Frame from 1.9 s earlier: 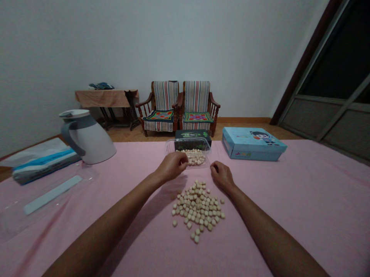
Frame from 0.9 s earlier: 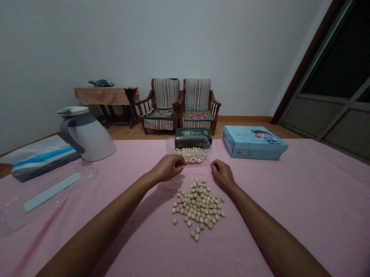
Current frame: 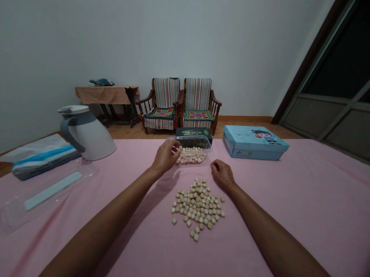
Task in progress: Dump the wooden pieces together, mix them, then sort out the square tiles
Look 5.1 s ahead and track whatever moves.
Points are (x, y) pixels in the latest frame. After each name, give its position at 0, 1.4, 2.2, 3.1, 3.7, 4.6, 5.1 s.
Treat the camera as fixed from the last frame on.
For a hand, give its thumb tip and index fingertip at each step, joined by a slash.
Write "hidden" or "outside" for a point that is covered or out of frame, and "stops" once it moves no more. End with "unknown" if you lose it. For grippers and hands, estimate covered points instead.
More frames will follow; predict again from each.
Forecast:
small wooden tile: hidden hidden hidden hidden hidden (203, 181) (197, 148)
left hand: (178, 151)/(180, 148) (193, 185)/(198, 185) (191, 189)/(197, 188) (197, 188)/(206, 192) (183, 150)/(188, 144) (172, 180)/(174, 181) (172, 181)/(175, 181)
right hand: (214, 166)/(212, 167) (214, 166)/(211, 167) (214, 166)/(211, 167) (214, 166)/(212, 167) (214, 166)/(211, 167) (207, 183)/(203, 183) (202, 151)/(198, 149)

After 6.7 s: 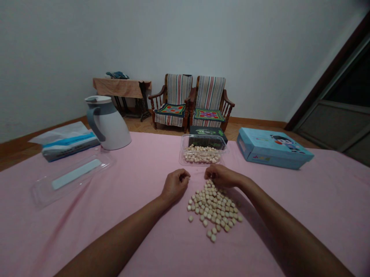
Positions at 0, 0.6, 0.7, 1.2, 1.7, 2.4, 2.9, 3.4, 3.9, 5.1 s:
small wooden tile: hidden hidden hidden (205, 181) (211, 157) hidden hidden hidden hidden hidden
right hand: (215, 181)/(207, 181) (220, 152)/(215, 147) (217, 162)/(213, 160) (212, 187)/(206, 182) (215, 159)/(211, 157) (218, 156)/(212, 154) (210, 187)/(202, 186) (216, 152)/(211, 148) (208, 189)/(199, 192) (217, 172)/(213, 173)

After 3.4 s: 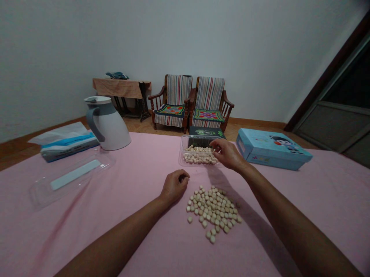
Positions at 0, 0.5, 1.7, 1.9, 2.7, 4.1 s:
right hand: (216, 153)/(211, 149) (207, 189)/(199, 193) (217, 173)/(212, 174) (219, 154)/(214, 151) (214, 168)/(210, 168) (227, 192)/(222, 189)

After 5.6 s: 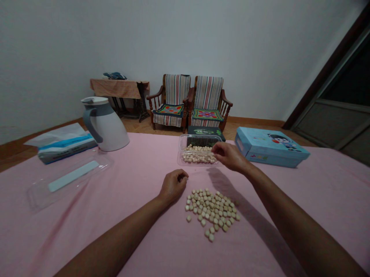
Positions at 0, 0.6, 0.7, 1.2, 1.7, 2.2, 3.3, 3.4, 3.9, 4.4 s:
small wooden tile: hidden hidden hidden (195, 183) (193, 175) (193, 175) (191, 175) (192, 171) hidden hidden
right hand: (218, 157)/(212, 155) (210, 190)/(204, 191) (211, 182)/(206, 183) (203, 186)/(199, 188) (207, 171)/(203, 172) (208, 194)/(203, 193) (194, 177)/(190, 177) (198, 171)/(193, 172) (203, 178)/(201, 179) (204, 176)/(198, 177)

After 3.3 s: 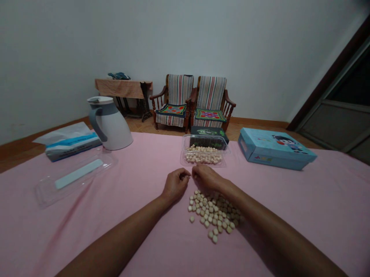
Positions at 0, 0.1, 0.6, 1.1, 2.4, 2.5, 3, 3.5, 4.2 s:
small wooden tile: hidden hidden hidden hidden (193, 190) (198, 175) hidden hidden hidden
right hand: (197, 177)/(193, 178) (201, 172)/(196, 172) (206, 178)/(204, 180) (207, 176)/(201, 178) (202, 190)/(196, 193) (205, 177)/(200, 178) (212, 191)/(206, 192) (210, 185)/(206, 186) (203, 203)/(196, 200)

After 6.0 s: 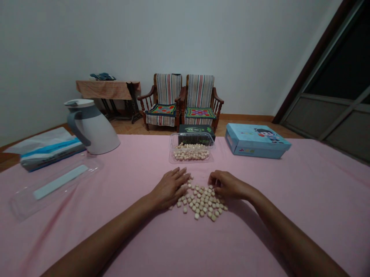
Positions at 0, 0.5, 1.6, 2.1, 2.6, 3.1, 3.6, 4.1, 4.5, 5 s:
small wooden tile: hidden hidden hidden (180, 174) (179, 174) (186, 143) hidden hidden hidden hidden
left hand: (188, 189)/(192, 176) (173, 175)/(180, 168) (164, 175)/(168, 166) (163, 173)/(165, 165) stops
right hand: (219, 189)/(212, 186) (207, 157)/(203, 156) (195, 165)/(190, 166) (195, 161)/(191, 160) (184, 177)/(180, 175) (190, 146)/(187, 143) (184, 175)/(178, 175) (189, 169)/(183, 171) (187, 179)/(182, 180) (182, 173)/(177, 173)

